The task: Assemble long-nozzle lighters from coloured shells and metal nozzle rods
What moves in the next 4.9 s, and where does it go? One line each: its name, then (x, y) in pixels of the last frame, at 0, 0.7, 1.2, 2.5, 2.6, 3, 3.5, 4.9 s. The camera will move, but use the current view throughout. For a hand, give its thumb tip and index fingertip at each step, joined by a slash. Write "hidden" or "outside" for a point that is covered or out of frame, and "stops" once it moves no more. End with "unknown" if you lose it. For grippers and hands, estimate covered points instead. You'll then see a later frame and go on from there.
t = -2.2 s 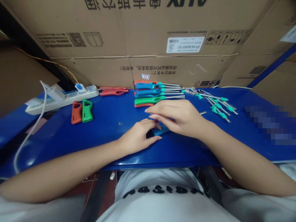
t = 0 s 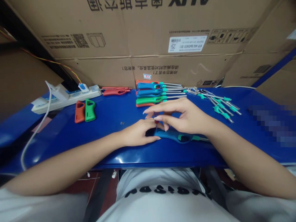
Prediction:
blue long-nozzle lighter: (175, 135) (158, 131) (159, 124) (155, 96) stops
small red-handled screwdriver: (156, 125) (183, 97) (199, 81) hidden hidden hidden hidden hidden
red lighter shell half: (116, 93) (116, 93) (116, 93) (116, 93) (116, 93) (118, 90) hidden (167, 131)
red lighter shell half: (117, 91) (117, 91) (117, 91) (117, 91) (117, 91) (118, 88) hidden (161, 117)
left hand: (159, 138)/(163, 131) (159, 135)/(161, 129) (142, 128)/(150, 121) (142, 100)/(143, 93) (142, 99)/(142, 92) (116, 94)/(116, 92) unknown
right hand: (159, 117)/(145, 114) (156, 122)/(142, 122) (195, 85)/(192, 86) (197, 102)/(192, 101) (193, 105)/(189, 104) (188, 98)/(187, 101) (184, 99)/(182, 100) (179, 116)/(190, 120)

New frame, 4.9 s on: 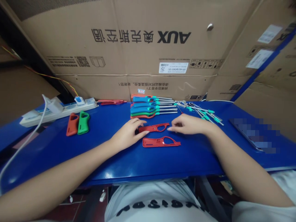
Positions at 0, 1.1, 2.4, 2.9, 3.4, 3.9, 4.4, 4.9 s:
red lighter shell half: (160, 142) hidden (153, 135) (153, 135) (149, 137) stops
metal nozzle rod with teal collar and wires: hidden (193, 94) (165, 122) (168, 121) (167, 132) (168, 135) stops
right hand: (170, 128)/(180, 131) (193, 99)/(192, 98) (166, 123)/(162, 125) (166, 123)/(167, 121) (169, 133)/(169, 133) (169, 135)/(169, 135) (171, 136)/(172, 135) (170, 136)/(172, 136)

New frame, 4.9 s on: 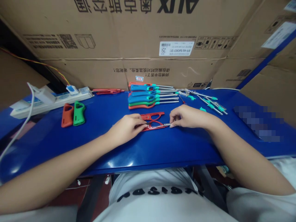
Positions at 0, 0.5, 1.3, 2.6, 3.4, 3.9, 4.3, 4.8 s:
metal nozzle rod with teal collar and wires: (168, 125) (168, 125) (168, 126) (164, 128) (161, 129) (161, 129) (167, 127) (175, 123)
left hand: (146, 126)/(148, 126) (146, 125)/(148, 126) (146, 126)/(148, 128) (146, 137)/(155, 129) (147, 134)/(154, 129) stops
right hand: (171, 127)/(173, 127) (171, 128)/(174, 126) (172, 127)/(174, 127) (164, 130)/(165, 125) (162, 131)/(162, 129) (161, 127)/(161, 128) (162, 137)/(162, 134) (202, 113)/(199, 109)

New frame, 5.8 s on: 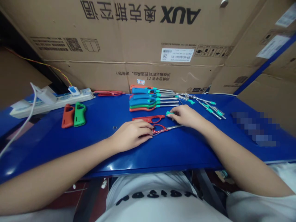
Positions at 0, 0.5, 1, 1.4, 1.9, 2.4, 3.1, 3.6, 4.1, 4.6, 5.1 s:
red lighter shell half: (152, 131) (152, 131) (149, 132) (147, 132) (146, 133) (145, 133) (145, 134) (146, 133) (148, 134) (150, 133) (153, 132)
teal plastic trigger: (169, 114) (169, 118) (166, 116) (157, 129) (154, 131) (152, 132) (153, 131) (154, 133) (155, 132) (156, 130) (158, 130)
left hand: (151, 136)/(153, 136) (152, 137)/(151, 137) (151, 136)/(151, 130) (151, 138)/(151, 130) (151, 138)/(151, 131) (151, 138)/(151, 131) (151, 138)/(153, 127) (154, 132)/(156, 126) (151, 131)/(153, 130) (151, 131)/(154, 129) (150, 135)/(157, 129)
right hand: (168, 115)/(170, 118) (175, 120)/(176, 120) (171, 117)/(170, 117) (164, 128)/(164, 130) (161, 131)/(161, 133) (160, 133)/(161, 137) (158, 135)/(156, 129) (158, 136)/(156, 134) (160, 135)/(157, 127) (162, 134)/(157, 127) (169, 117)/(169, 113)

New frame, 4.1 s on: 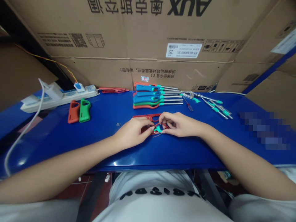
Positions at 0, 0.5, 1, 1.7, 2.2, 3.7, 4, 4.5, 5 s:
red lighter shell half: (151, 131) (154, 130) (156, 130) (157, 129) (157, 129) (152, 130) (153, 129) (154, 126) (154, 126)
teal plastic trigger: (159, 129) (160, 128) (161, 124) stops
left hand: (154, 128)/(157, 128) (154, 128)/(157, 127) (153, 132)/(161, 127) (154, 133)/(158, 130) (153, 132)/(159, 129) (151, 115)/(154, 122) (151, 118)/(149, 119) (153, 119)/(153, 122) (153, 121)/(154, 123)
right hand: (163, 133)/(161, 125) (165, 132)/(160, 125) (173, 115)/(173, 111) (194, 98)/(189, 93) (189, 99)/(189, 97) (161, 134)/(161, 132) (160, 125)/(161, 126) (159, 118)/(161, 119) (159, 121)/(159, 122)

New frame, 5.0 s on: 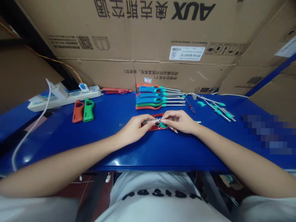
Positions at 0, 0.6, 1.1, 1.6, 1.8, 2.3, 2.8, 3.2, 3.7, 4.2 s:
right hand: (161, 122)/(161, 123) (161, 122)/(160, 122) (160, 122)/(160, 123) (161, 119)/(163, 121) (162, 120)/(163, 121) (161, 119)/(163, 122) (161, 120)/(163, 121) (161, 118)/(163, 121) (162, 114)/(162, 117) (159, 122)/(158, 117)

